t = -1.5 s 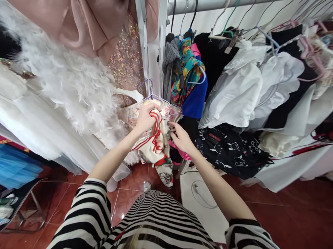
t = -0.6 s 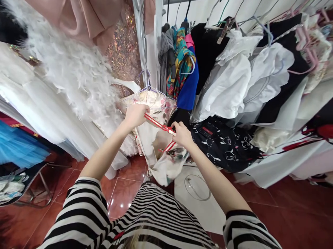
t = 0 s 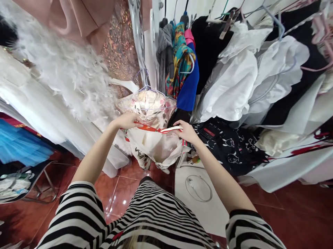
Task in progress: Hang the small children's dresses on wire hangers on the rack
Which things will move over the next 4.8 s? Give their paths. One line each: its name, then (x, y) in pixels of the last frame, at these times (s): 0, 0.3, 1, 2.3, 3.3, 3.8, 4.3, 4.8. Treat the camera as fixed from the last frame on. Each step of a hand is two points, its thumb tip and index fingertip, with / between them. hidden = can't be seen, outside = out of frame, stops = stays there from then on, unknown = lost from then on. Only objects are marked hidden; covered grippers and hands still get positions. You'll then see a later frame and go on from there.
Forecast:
cream floral dress with red trim: (155, 145) (151, 138) (140, 125) (159, 123) (156, 118) (157, 117) (148, 116) (148, 115)
left hand: (141, 127)/(136, 129) (132, 112)/(126, 116) (124, 109)/(124, 112) (123, 89)/(125, 92) (124, 94)/(126, 96) (125, 94)/(128, 95) (127, 96)/(129, 97) (127, 97)/(130, 98)
right hand: (174, 131)/(170, 127) (175, 125)/(170, 123) (151, 113)/(152, 116) (171, 110)/(166, 107) (163, 97)/(162, 95) (162, 98)/(162, 99) (150, 98)/(152, 92) (156, 95)/(153, 89)

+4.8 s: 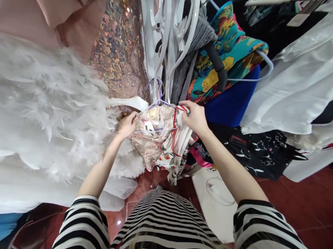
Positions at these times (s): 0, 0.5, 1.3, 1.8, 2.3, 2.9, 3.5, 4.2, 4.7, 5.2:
cream floral dress with red trim: (177, 142) (173, 137) (175, 135) (175, 136) (174, 142) (174, 144) (162, 144) (159, 141) (161, 142) (164, 144)
lavender wire hanger: (160, 111) (158, 107) (158, 106) (159, 107) (158, 108) (159, 107) (162, 106) stops
left hand: (135, 119)/(138, 121) (135, 119)/(138, 121) (136, 118)/(136, 120) (137, 119)/(139, 120) (146, 138)/(149, 138) (155, 144)/(157, 145) (136, 138)/(135, 133) (127, 121)/(128, 118) (129, 134)/(124, 132) (149, 123)/(149, 114)
right hand: (183, 112)/(174, 104) (177, 110)/(172, 108) (180, 111)/(188, 117) (184, 115)/(182, 118) (169, 111)/(166, 116) (169, 107)/(169, 118) (175, 106)/(180, 115) (177, 107)/(179, 110) stops

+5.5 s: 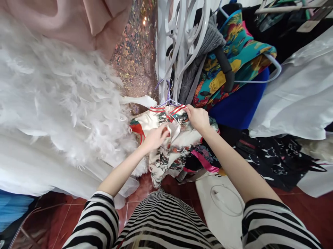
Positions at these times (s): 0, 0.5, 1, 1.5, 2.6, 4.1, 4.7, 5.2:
cream floral dress with red trim: (169, 143) (167, 140) (164, 138) (166, 137) (166, 137) (166, 138) (166, 137) (166, 135)
left hand: (165, 129)/(167, 124) (135, 119)/(138, 120) (138, 111)/(140, 114) (149, 112)/(150, 113) (151, 109)/(151, 109) (133, 120)/(135, 118) (142, 114)/(143, 119) (147, 107)/(149, 113)
right hand: (183, 109)/(185, 111) (181, 109)/(180, 107) (180, 109)/(179, 102) (185, 100)/(182, 112) (184, 105)/(183, 109) (195, 113)/(192, 116) (187, 110)/(185, 114) (185, 104)/(183, 113)

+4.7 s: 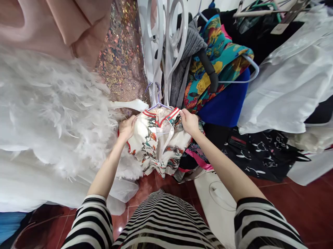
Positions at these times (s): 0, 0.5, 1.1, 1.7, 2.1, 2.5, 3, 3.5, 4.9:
cream floral dress with red trim: (160, 140) (159, 138) (159, 137) (159, 138) (160, 137) (160, 137) (163, 138) (165, 140) (174, 155)
left hand: (135, 119)/(136, 123) (138, 111)/(141, 117) (143, 110)/(143, 111) (144, 124)/(145, 124) (154, 145)/(159, 141) (161, 148)/(160, 145) (162, 143)/(163, 145) (168, 151)/(170, 153) (184, 188)/(185, 196)
right hand: (178, 112)/(177, 116) (175, 107)/(174, 115) (172, 106)/(174, 113) (168, 117)/(172, 116) (162, 135)/(163, 133) (161, 137)/(158, 134) (165, 145)/(159, 139) (164, 156)/(162, 155) (182, 198)/(174, 185)

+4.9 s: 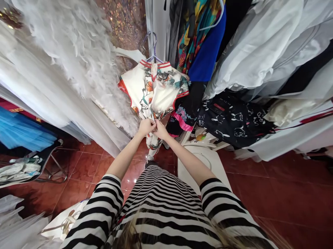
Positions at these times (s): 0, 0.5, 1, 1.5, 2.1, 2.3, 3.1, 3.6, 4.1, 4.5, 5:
cream floral dress with red trim: (153, 100) (152, 103) (154, 102) (156, 103) (156, 105) (156, 106) (156, 106) (156, 104) (156, 104) (157, 104) (159, 101)
left hand: (155, 123)/(154, 128) (150, 130)/(153, 127) (149, 134)/(150, 133) (155, 131)/(157, 131) (154, 125)/(153, 126) (150, 125)/(151, 126) (159, 139)/(154, 140) (157, 133)/(154, 136) (157, 133)/(158, 135) (159, 137)/(160, 139) (165, 134)/(165, 137)
right hand: (152, 131)/(150, 123) (150, 130)/(150, 126) (158, 129)/(150, 123) (152, 128)/(144, 116) (154, 135)/(158, 135) (154, 132)/(160, 135) (153, 121)/(159, 126) (151, 138)/(151, 132) (157, 137)/(156, 129) (157, 141)/(158, 135) (166, 135)/(169, 132)

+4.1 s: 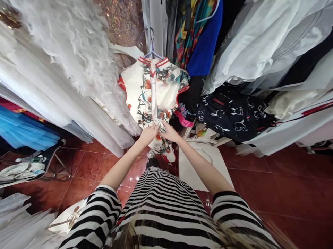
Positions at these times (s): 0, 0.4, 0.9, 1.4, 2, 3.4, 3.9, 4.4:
cream floral dress with red trim: (155, 100) (155, 101) (158, 97) (155, 92) (152, 92) (147, 87) (148, 86) (150, 86)
left hand: (156, 129)/(157, 131) (158, 133)/(159, 135) (164, 130)/(164, 133) (164, 125)/(165, 127) (142, 108)/(143, 110) (144, 99)/(144, 102) (143, 77)/(144, 79) (146, 72)/(148, 75)
right hand: (156, 133)/(155, 125) (157, 137)/(157, 131) (165, 131)/(168, 128) (164, 129)/(167, 133) (151, 131)/(157, 133) (145, 108)/(144, 108) (145, 111)/(147, 112) (148, 79)/(149, 78)

